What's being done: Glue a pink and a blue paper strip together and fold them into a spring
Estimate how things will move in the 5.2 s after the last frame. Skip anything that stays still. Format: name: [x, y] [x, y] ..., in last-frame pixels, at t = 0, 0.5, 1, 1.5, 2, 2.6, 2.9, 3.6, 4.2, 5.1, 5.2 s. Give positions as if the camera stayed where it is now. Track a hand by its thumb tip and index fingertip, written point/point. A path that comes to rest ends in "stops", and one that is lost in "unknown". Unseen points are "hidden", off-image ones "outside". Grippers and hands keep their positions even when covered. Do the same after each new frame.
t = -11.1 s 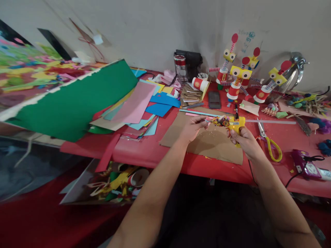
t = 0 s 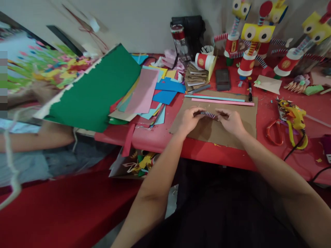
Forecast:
pink and blue paper spring: [208, 114] [229, 93] [229, 95] [227, 94] [216, 92] stops
light blue paper strip: [215, 98] [215, 98] [215, 98] [215, 98] [215, 98] [215, 100] [213, 105] [215, 87] [207, 85] [237, 97] [244, 98]
pink paper strip: [223, 101] [223, 101] [223, 101] [223, 101] [223, 101] [223, 101] [224, 105] [222, 104] [218, 108] [293, 48] [308, 59]
left hand: [204, 115]/[206, 112] [221, 98]/[219, 98] [222, 99]/[222, 101] [221, 103]/[220, 98] [214, 99]/[213, 94] [208, 101]/[212, 100] [208, 106]/[212, 105] [200, 93]/[204, 93] [197, 96]/[197, 88] [218, 113]/[222, 117] [218, 116]/[221, 120]
right hand: [218, 116]/[212, 111] [226, 104]/[229, 92] [229, 101]/[231, 96] [227, 105]/[230, 94] [230, 111]/[224, 107] [225, 117]/[221, 120] [235, 109]/[233, 110] [238, 108]/[232, 104] [236, 109]/[229, 107] [235, 95]/[233, 100] [247, 89]/[245, 101]

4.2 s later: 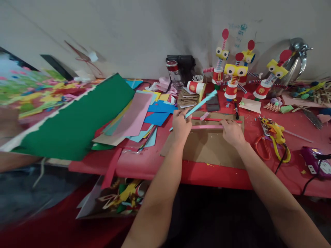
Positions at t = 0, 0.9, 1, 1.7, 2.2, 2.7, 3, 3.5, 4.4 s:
light blue paper strip: [198, 107] [229, 118] [235, 118] [196, 40] [57, 72] [210, 48] [168, 83] [181, 114] [190, 115]
pink paper strip: [209, 127] [264, 82] [276, 90] [224, 88] [94, 98] [182, 97] [230, 62] [257, 66] [250, 84]
left hand: [189, 117]/[189, 109] [209, 132]/[213, 136] [209, 135]/[213, 139] [205, 108]/[203, 112] [99, 77]/[116, 97] [207, 107]/[201, 116] [201, 111]/[201, 116] [211, 120]/[206, 120] [220, 128]/[216, 126]
right hand: [225, 126]/[220, 125] [223, 118]/[222, 120] [231, 112]/[231, 121] [219, 118]/[217, 129] [222, 124]/[217, 126] [216, 126]/[212, 122] [227, 115]/[224, 122] [223, 118]/[222, 121] [221, 120]/[221, 122]

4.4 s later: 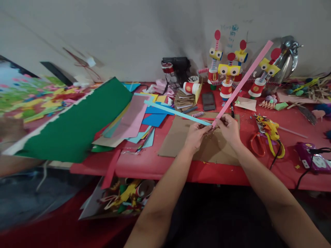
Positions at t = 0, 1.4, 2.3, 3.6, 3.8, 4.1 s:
yellow hot glue gun: [269, 127] [269, 127] [276, 112] [227, 129] stops
light blue paper strip: [178, 114] [154, 114] [169, 112] stops
pink paper strip: [242, 83] [206, 122] stops
left hand: [215, 127]/[211, 125] [196, 119]/[193, 121] [202, 122]/[199, 122] stops
right hand: [216, 119]/[217, 121] [219, 136]/[219, 132] [276, 115]/[272, 120] [222, 138]/[224, 136] [222, 138]/[223, 134] [222, 138]/[223, 133]

